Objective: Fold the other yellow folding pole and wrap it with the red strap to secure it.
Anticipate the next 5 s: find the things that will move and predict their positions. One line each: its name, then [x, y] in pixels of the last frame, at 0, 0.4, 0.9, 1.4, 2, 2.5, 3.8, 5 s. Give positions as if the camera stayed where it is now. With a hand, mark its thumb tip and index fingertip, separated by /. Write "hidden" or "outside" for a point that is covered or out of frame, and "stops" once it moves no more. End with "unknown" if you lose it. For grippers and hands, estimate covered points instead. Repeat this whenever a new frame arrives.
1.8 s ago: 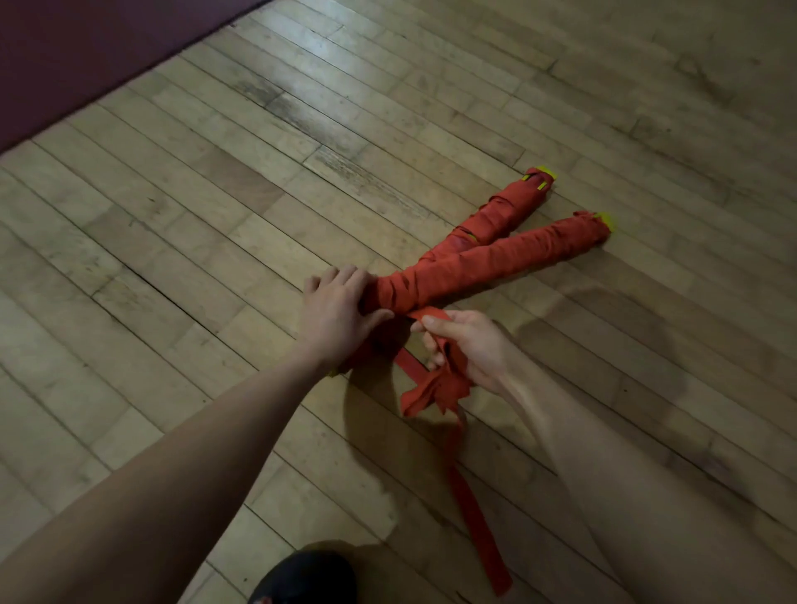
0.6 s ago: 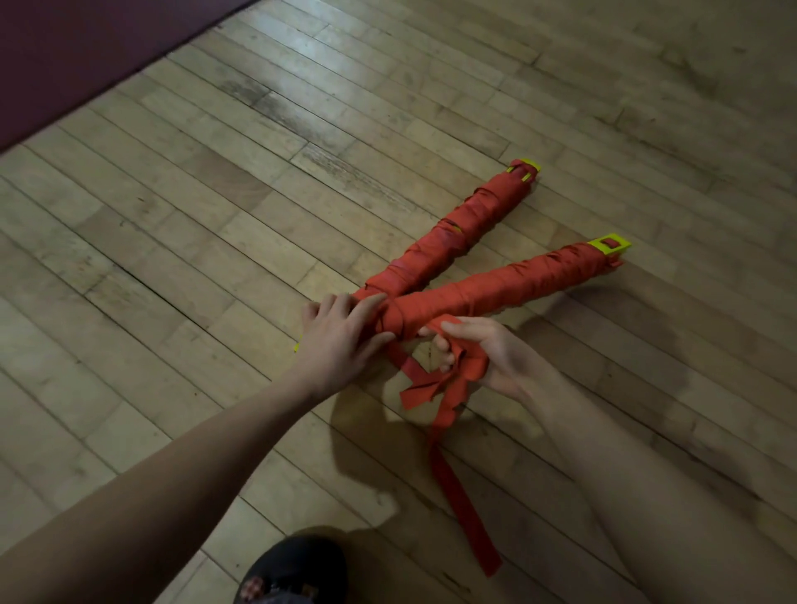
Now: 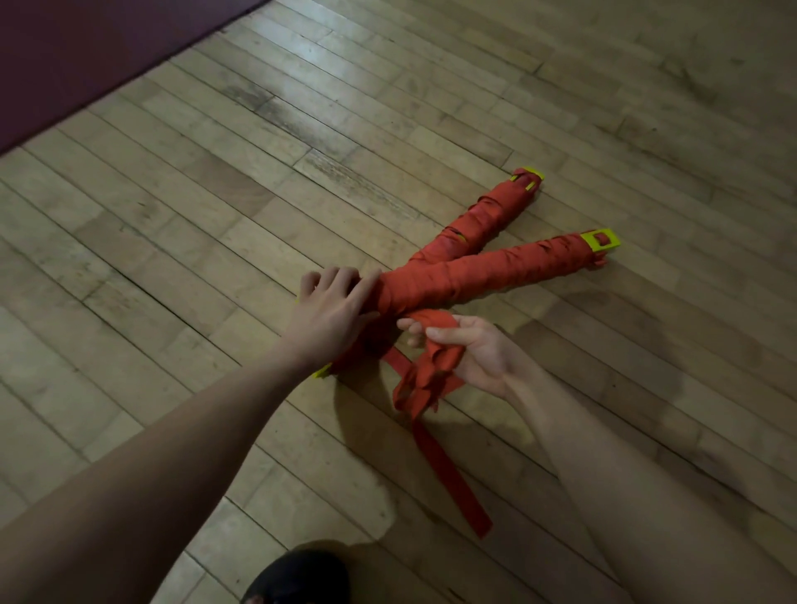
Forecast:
yellow folding pole wrapped in bright red strap: [463, 279] [463, 287] [468, 314] [479, 320] [444, 266] [460, 302] [465, 313] [420, 279]
left hand: [371, 314]/[369, 271] [379, 320]/[369, 290] [396, 340]/[380, 317] [401, 362]/[400, 312] [369, 304]/[363, 271] [382, 325]/[364, 296] [391, 349]/[372, 302] [350, 318]/[330, 277]
right hand: [425, 336]/[405, 327] [432, 327]/[408, 346] [430, 361]/[422, 360] [437, 368]/[431, 369] [412, 318]/[403, 313] [421, 330]/[407, 354] [419, 363]/[417, 367] [375, 347]/[373, 343]

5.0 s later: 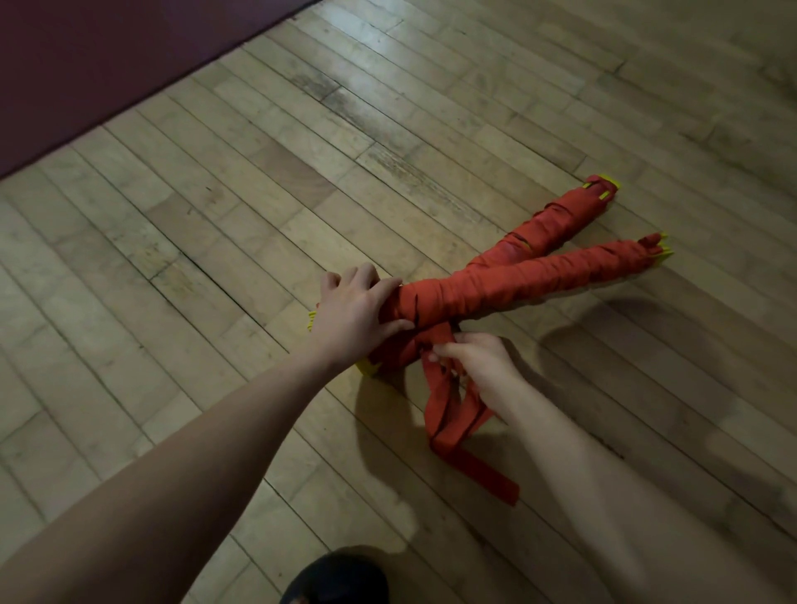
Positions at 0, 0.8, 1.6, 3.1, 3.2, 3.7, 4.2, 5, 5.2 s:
yellow folding pole wrapped in bright red strap: [486, 288] [496, 300] [515, 311] [508, 299] [505, 291] [509, 318] [521, 351] [545, 390] [544, 399]
left hand: [410, 323]/[392, 278] [424, 312]/[407, 289] [446, 338]/[437, 298] [442, 327]/[439, 278] [434, 315]/[440, 263] [434, 347]/[433, 316] [435, 381]/[431, 348] [472, 439]/[460, 380] [482, 436]/[469, 394]
right hand: [431, 354]/[428, 349] [447, 358]/[427, 350] [480, 320]/[464, 346] [484, 332]/[467, 337] [478, 330]/[460, 334] [489, 349]/[472, 360] [496, 378]/[480, 390] [510, 434]/[496, 446] [518, 434]/[496, 449]

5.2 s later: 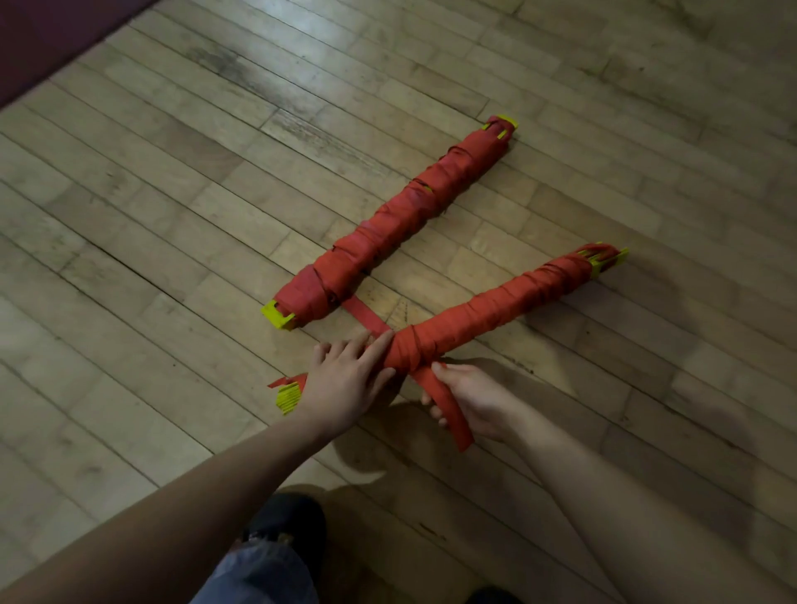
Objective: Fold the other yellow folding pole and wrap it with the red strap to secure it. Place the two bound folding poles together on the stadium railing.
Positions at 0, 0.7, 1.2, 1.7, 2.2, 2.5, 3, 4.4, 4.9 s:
yellow folding pole wrapped in bright red strap: [451, 328] [477, 295] [479, 315] [473, 285] [486, 312] [482, 311] [443, 277] [442, 277] [437, 275]
yellow folding pole wrapped in faded red strap: [396, 222] [396, 222] [396, 222] [396, 222] [396, 222] [396, 222] [396, 222] [412, 257] [407, 260]
left hand: [393, 368]/[385, 335] [408, 333]/[409, 308] [414, 351]/[402, 309] [402, 331]/[397, 290] [418, 339]/[410, 315] [413, 355]/[410, 317] [384, 346]/[375, 305] [384, 337]/[376, 253] [405, 329]/[370, 244]
right hand: [431, 363]/[413, 380] [446, 338]/[435, 351] [450, 353]/[441, 364] [444, 323]/[433, 333] [456, 346]/[447, 352] [456, 334]/[443, 344] [421, 299]/[420, 315] [404, 323]/[414, 227] [412, 319]/[396, 225]

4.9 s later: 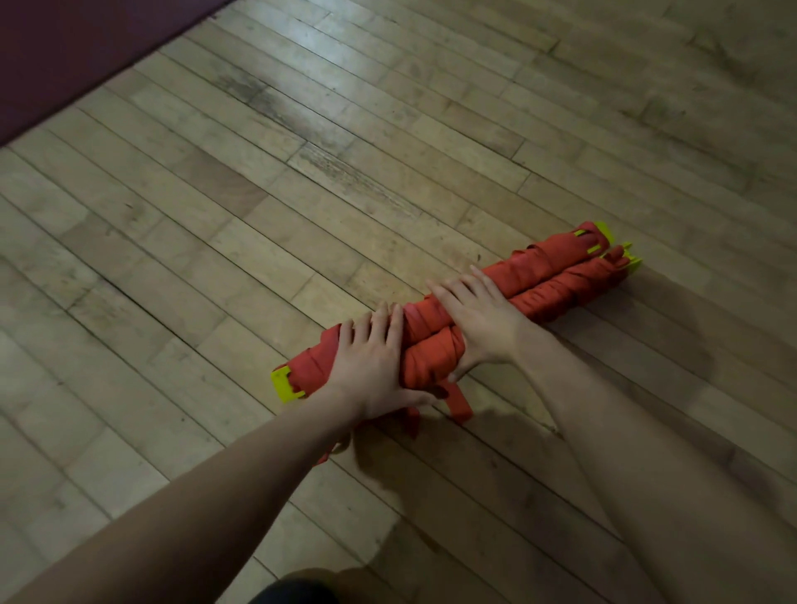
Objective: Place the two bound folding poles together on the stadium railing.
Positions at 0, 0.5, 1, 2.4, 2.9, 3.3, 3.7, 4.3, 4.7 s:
yellow folding pole wrapped in bright red strap: [473, 334] [475, 382] [472, 385] outside hidden hidden hidden hidden hidden
yellow folding pole wrapped in faded red strap: [438, 311] [462, 337] [463, 343] outside hidden hidden hidden hidden hidden
left hand: [437, 394]/[402, 297] [406, 408]/[401, 313] [429, 418]/[418, 312] [694, 197]/outside unknown
right hand: [444, 380]/[429, 275] [421, 413]/[456, 323] [459, 417]/[477, 317] outside unknown

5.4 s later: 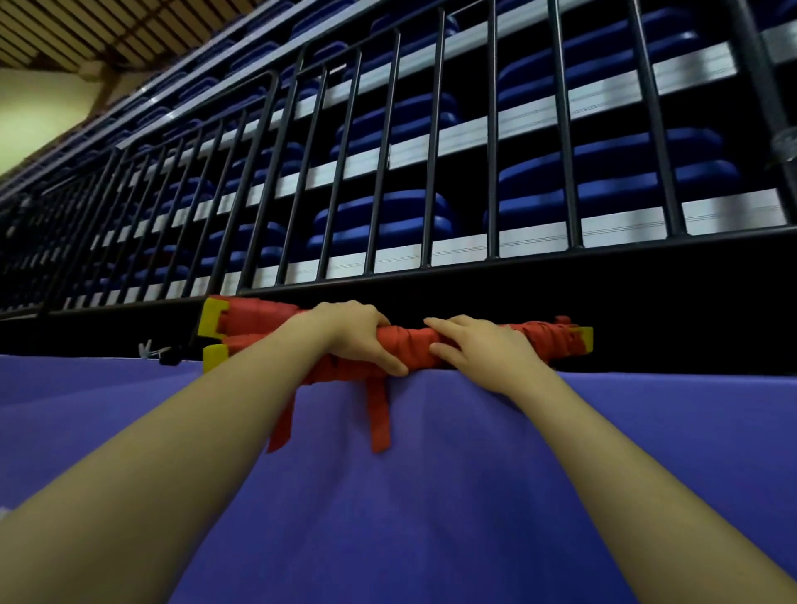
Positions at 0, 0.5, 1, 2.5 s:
yellow folding pole wrapped in bright red strap: [408, 349] [391, 351] [381, 347] [471, 338]
yellow folding pole wrapped in faded red strap: [361, 324] hidden hidden [435, 339]
left hand: [411, 375]/[389, 343] [296, 388]/[306, 295] [275, 340]/[254, 270] [419, 343]/[420, 297]
right hand: [428, 344]/[424, 313] [377, 366]/[397, 306] [328, 355]/[345, 303] [463, 345]/[467, 303]

